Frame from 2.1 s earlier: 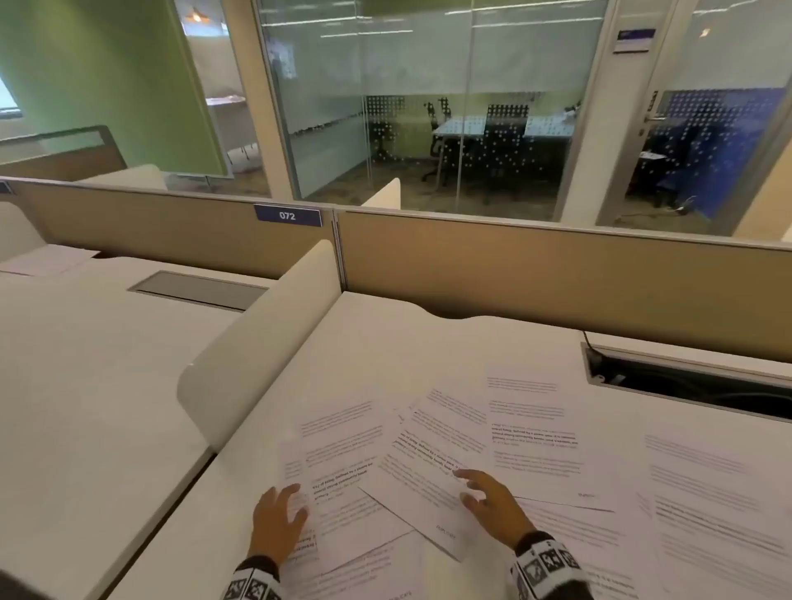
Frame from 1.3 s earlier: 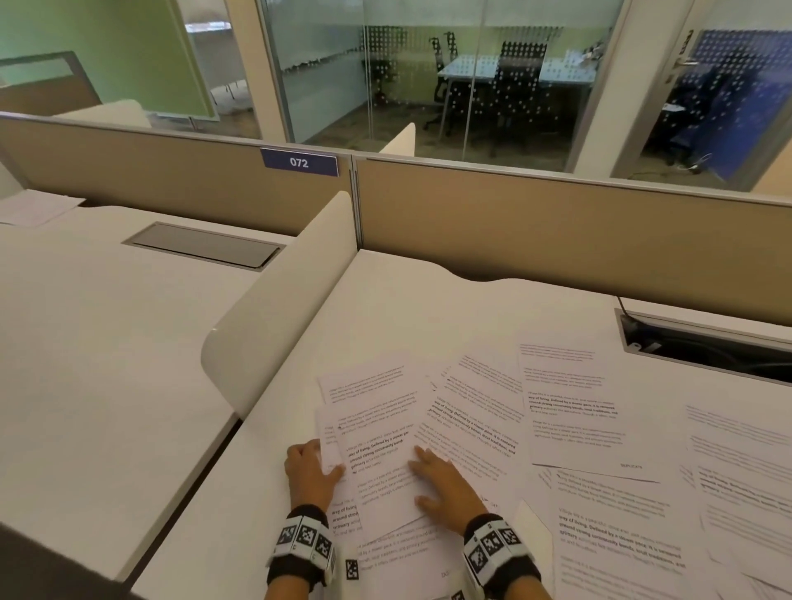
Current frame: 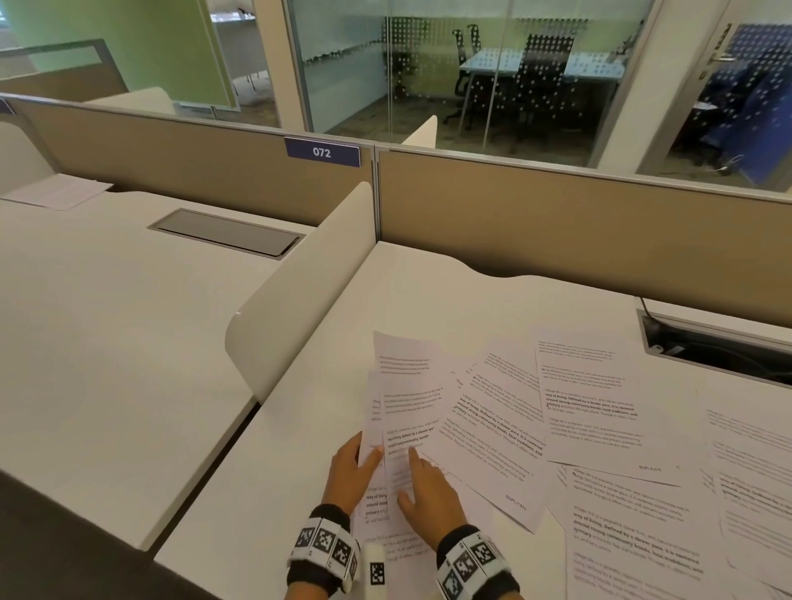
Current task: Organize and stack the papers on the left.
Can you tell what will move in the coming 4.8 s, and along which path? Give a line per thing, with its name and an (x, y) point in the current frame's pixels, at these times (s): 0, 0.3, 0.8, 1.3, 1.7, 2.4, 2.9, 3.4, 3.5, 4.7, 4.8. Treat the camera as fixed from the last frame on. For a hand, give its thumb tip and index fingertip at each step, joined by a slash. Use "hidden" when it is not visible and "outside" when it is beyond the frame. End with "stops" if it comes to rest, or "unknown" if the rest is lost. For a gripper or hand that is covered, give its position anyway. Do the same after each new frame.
stack of printed white papers: (408, 443) (409, 442) (430, 441) (399, 419) (373, 416) (347, 348) (376, 422) (384, 451) (393, 454) (427, 428) (429, 421)
left hand: (384, 444)/(387, 436) (387, 444)/(381, 434) (411, 444)/(407, 425) (365, 416)/(364, 395) (335, 418)/(338, 407) (296, 372)/(296, 352) (334, 436)/(333, 414) (342, 444)/(328, 421) (352, 436)/(345, 418) (384, 406)/(371, 399) (387, 407)/(370, 394)
right hand: (394, 483)/(407, 438) (402, 485)/(406, 455) (434, 478)/(428, 451) (455, 465)/(453, 442) (444, 457)/(443, 434) (436, 433)/(429, 424) (479, 426)/(444, 434) (448, 476)/(447, 442) (441, 480)/(445, 439) (471, 433)/(474, 424) (473, 432)/(476, 424)

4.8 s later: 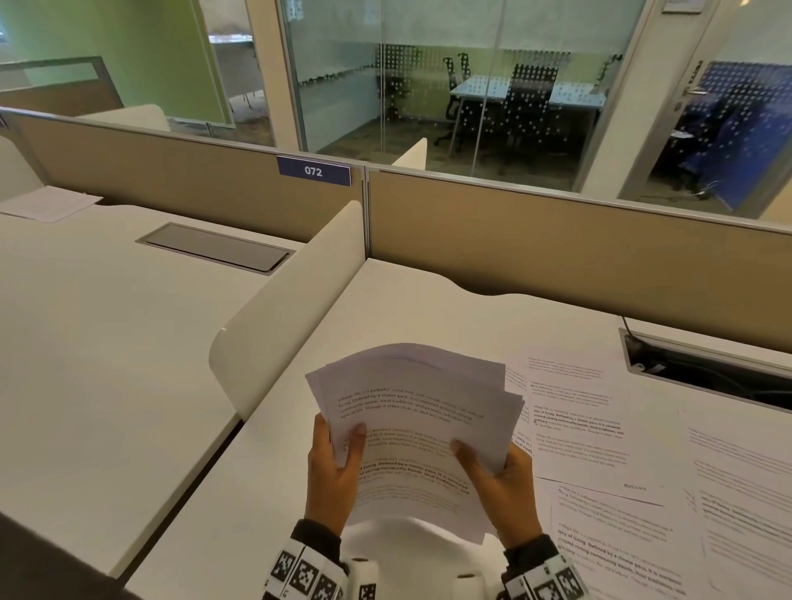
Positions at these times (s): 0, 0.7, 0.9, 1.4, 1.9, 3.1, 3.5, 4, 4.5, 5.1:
stack of printed white papers: (412, 439) (416, 448) (413, 446) (405, 467) (413, 456) (439, 465) (465, 476) (431, 461) (426, 446) (449, 471)
few printed white sheets: (520, 386) (520, 386) (520, 386) (520, 386) (520, 386) (519, 366) (537, 369) (535, 336) (515, 311) hidden
left hand: (369, 426)/(353, 412) (366, 440)/(351, 422) (362, 443)/(350, 423) (352, 419)/(359, 417) (378, 404)/(383, 408) (427, 413)/(414, 396) (454, 436)/(433, 405) (420, 418)/(414, 399) (400, 407)/(390, 385) (415, 445)/(408, 423)
right hand: (455, 451)/(457, 442) (446, 471)/(452, 449) (440, 473)/(444, 450) (465, 442)/(445, 450) (473, 478)/(487, 449) (489, 493)/(507, 461) (503, 502)/(522, 471) (509, 488)/(515, 464) (495, 438)/(504, 423) (483, 483)/(496, 457)

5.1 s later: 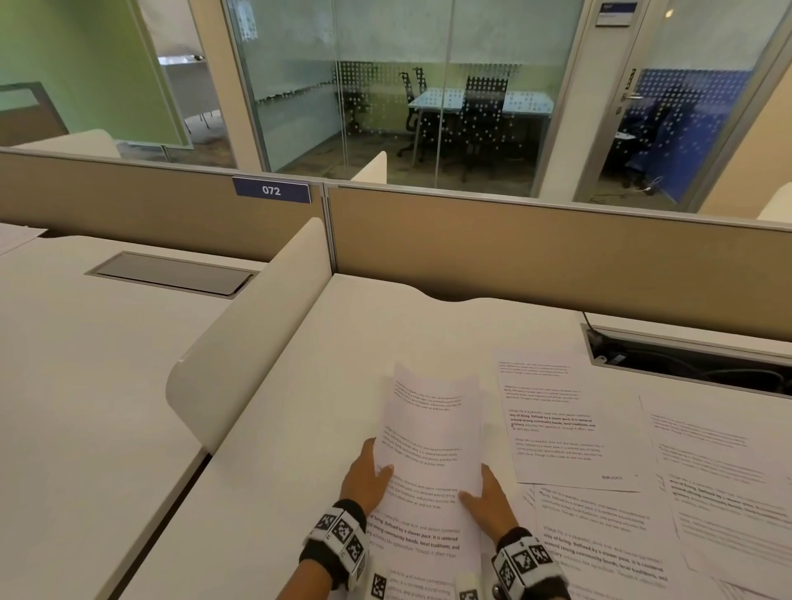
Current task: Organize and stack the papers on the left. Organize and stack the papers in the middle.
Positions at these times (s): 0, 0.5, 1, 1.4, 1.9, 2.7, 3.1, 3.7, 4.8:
stack of printed white papers: (427, 482) (436, 420) (446, 428) (441, 433) (431, 451) (402, 516) (383, 513) stops
bunch of printed white papers: (557, 424) (557, 424) (557, 424) (557, 424) (557, 424) (557, 424) (560, 429) (537, 441) (578, 510)
left hand: (390, 460)/(382, 438) (389, 398)/(384, 388) (410, 420)/(392, 400) (395, 407)/(378, 387) (381, 408)/(382, 405) (374, 451)/(364, 425) (538, 474)/(537, 441) (533, 535)/(540, 502) (545, 551)/(535, 476)
right hand: (460, 491)/(472, 463) (482, 425)/(486, 408) (470, 433)/(481, 424) (475, 427)/(488, 418) (479, 459)/(479, 450) (620, 535)/(623, 512) (642, 551)/(644, 528) (636, 548)/(635, 523) (651, 564)/(650, 538)

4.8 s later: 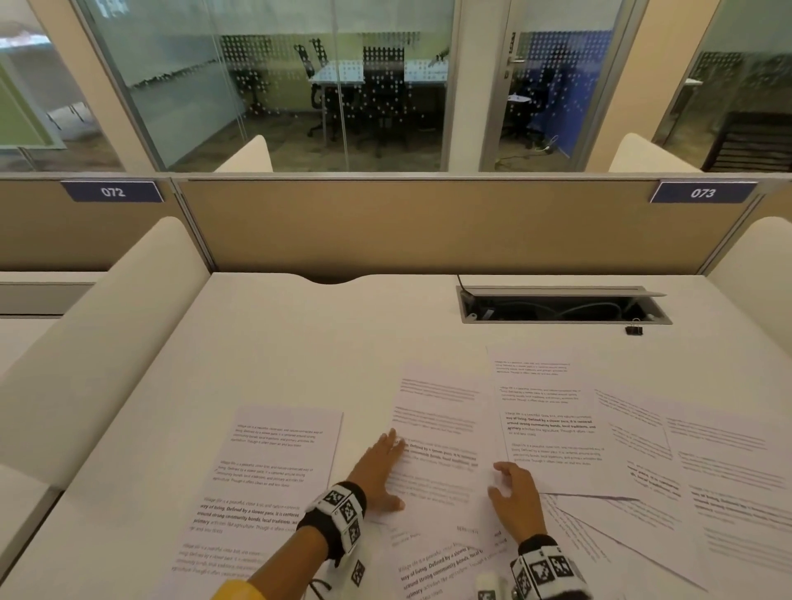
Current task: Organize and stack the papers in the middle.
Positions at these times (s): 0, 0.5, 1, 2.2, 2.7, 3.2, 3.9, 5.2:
bunch of printed white papers: (439, 458) (441, 479) (446, 483) (460, 470) (432, 459) (413, 456) (416, 366) (299, 488)
left hand: (405, 501)/(401, 436) (402, 502)/(380, 457) (414, 486)/(389, 447) (431, 467)/(401, 443) (392, 447)/(379, 413) (371, 454)/(357, 427) (354, 390)/(344, 371) (248, 454)/(248, 442)
right hand: (492, 489)/(494, 468) (485, 517)/(514, 489) (491, 528)/(506, 492) (489, 534)/(508, 480) (494, 510)/(510, 475) (459, 461)/(464, 449) (458, 412)/(467, 387) (349, 484)/(349, 459)

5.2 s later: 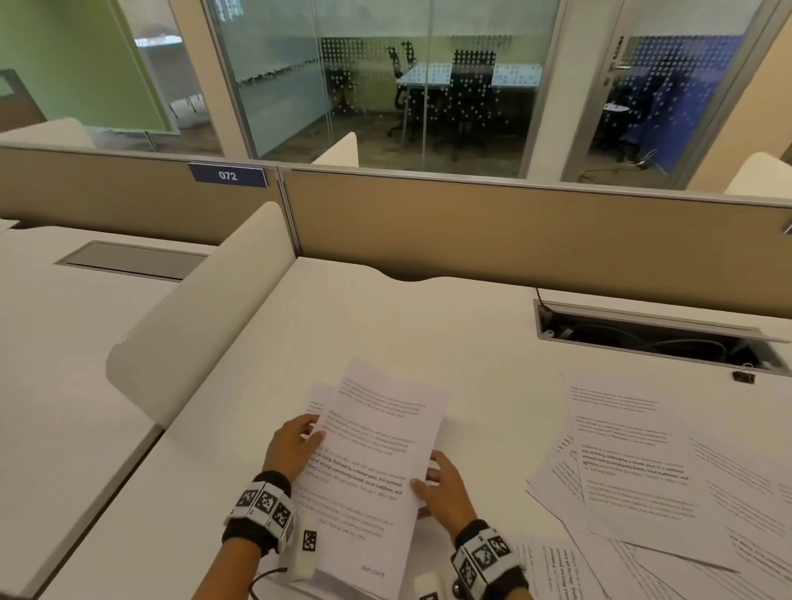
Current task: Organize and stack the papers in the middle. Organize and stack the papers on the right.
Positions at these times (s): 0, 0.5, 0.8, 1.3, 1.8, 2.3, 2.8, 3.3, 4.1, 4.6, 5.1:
stack of printed white papers: (316, 406) (350, 484) (357, 488) (381, 466) (378, 417) (374, 444) (368, 494) stops
bunch of printed white papers: (369, 473) (352, 486) hidden hidden hidden hidden hidden hidden hidden hidden hidden
sheaf of printed white papers: (637, 464) (637, 464) (637, 464) (637, 464) (637, 464) (637, 464) (637, 464) (637, 464) (603, 465) (603, 467) (609, 473)
left hand: (322, 430)/(322, 419) (308, 451)/(297, 434) (327, 449)/(307, 444) (345, 436)/(340, 422) (331, 409)/(316, 389) (328, 398)/(327, 392) (335, 431)/(335, 431) (358, 426)/(353, 401) (580, 469)/(547, 439) (590, 488)/(567, 449) (578, 471)/(556, 443)
right hand: (413, 479)/(415, 454) (389, 498)/(395, 468) (401, 497)/(405, 471) (417, 474)/(427, 456) (430, 430)/(428, 417) (424, 442)/(426, 430) (517, 506)/(519, 477) (691, 579)/(701, 555) (671, 556)/(680, 523) (719, 583)/(724, 555) (737, 579)/(756, 559)

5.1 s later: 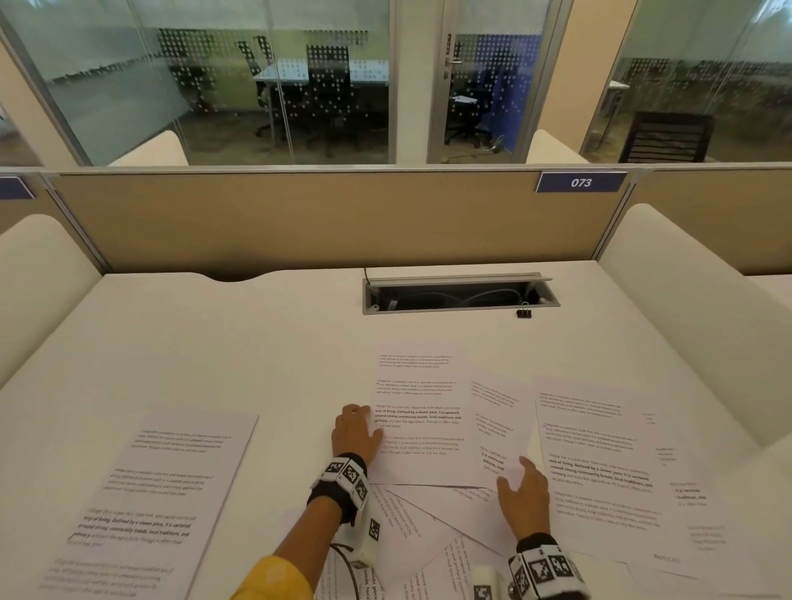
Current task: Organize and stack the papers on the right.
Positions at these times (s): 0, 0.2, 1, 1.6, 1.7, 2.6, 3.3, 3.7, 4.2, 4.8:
sheaf of printed white papers: (423, 421) (426, 417) (437, 418) (416, 415) (411, 397) (332, 339) (343, 383) (347, 396) (346, 402) (256, 413)
left hand: (381, 427)/(366, 406) (392, 414)/(363, 397) (412, 423)/(386, 417) (387, 422)/(383, 387) (380, 414)/(376, 380) (290, 378)/(276, 351) (296, 376)/(282, 356) (305, 390)/(288, 369) (294, 389)/(287, 381) (196, 378)/(201, 364)
right hand: (498, 479)/(515, 458) (496, 478)/(506, 453) (477, 473)/(488, 451) (474, 473)/(487, 459) (471, 464)/(482, 453) (399, 395)/(410, 373) (390, 394)/(390, 388) (384, 414)/(382, 405) (386, 421)/(387, 408) (316, 419)/(311, 410)

